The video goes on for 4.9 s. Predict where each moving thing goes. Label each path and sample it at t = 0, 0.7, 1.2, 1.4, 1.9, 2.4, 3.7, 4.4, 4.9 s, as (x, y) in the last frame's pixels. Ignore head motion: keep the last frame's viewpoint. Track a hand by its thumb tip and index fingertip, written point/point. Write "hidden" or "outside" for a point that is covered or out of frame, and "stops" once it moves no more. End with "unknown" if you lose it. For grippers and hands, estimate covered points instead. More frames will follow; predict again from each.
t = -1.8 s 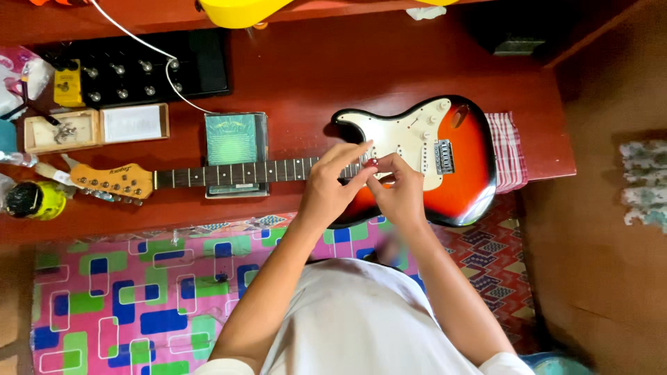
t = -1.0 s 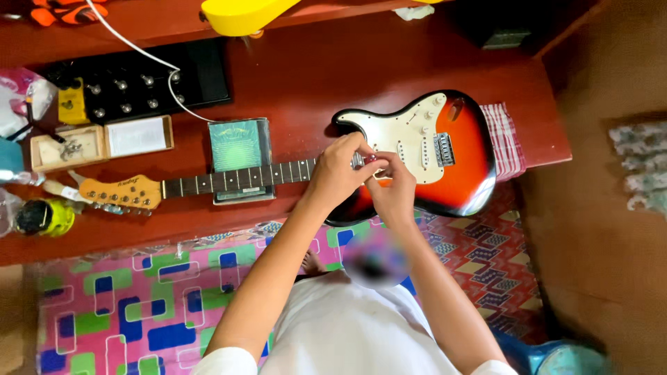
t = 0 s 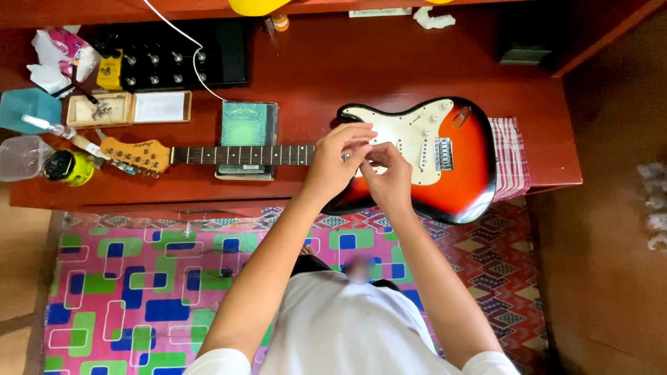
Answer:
left hand: (368, 148)/(376, 135) (369, 153)/(377, 139) (367, 152)/(362, 141) (370, 153)/(372, 139) (363, 148)/(366, 136) (372, 147)/(364, 139) (373, 151)/(378, 137) (363, 157)/(364, 145) (367, 159)/(363, 147)
right hand: (360, 162)/(367, 155) (362, 158)/(370, 146) (356, 162)/(357, 145) (361, 156)/(369, 137) (356, 158)/(363, 147) (356, 156)/(357, 145) (361, 159)/(366, 141) (360, 163)/(364, 149) (360, 166)/(365, 150)

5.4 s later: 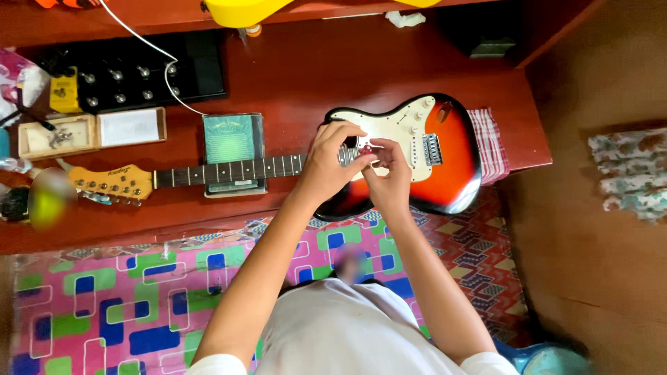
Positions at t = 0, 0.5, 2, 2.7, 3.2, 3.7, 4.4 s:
right hand: (362, 162)/(370, 142) (363, 159)/(369, 145) (360, 159)/(365, 145) (354, 163)/(359, 144) (362, 158)/(366, 147) (357, 162)/(363, 140) (363, 162)/(359, 153)

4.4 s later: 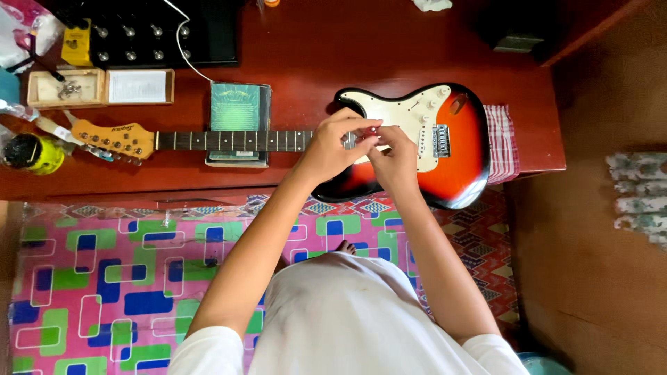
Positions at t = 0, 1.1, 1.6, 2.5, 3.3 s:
small red-handled screwdriver: (372, 131) (390, 135) (400, 177) (19, 141) (27, 152)
left hand: (375, 140)/(380, 124) (356, 165)/(355, 161) (339, 164)/(339, 161) outside/(7, 143) (1, 146)/(13, 148)
right hand: (369, 143)/(366, 133) (381, 145)/(373, 145) (397, 147)/(383, 145) outside (5, 152)/(16, 157)

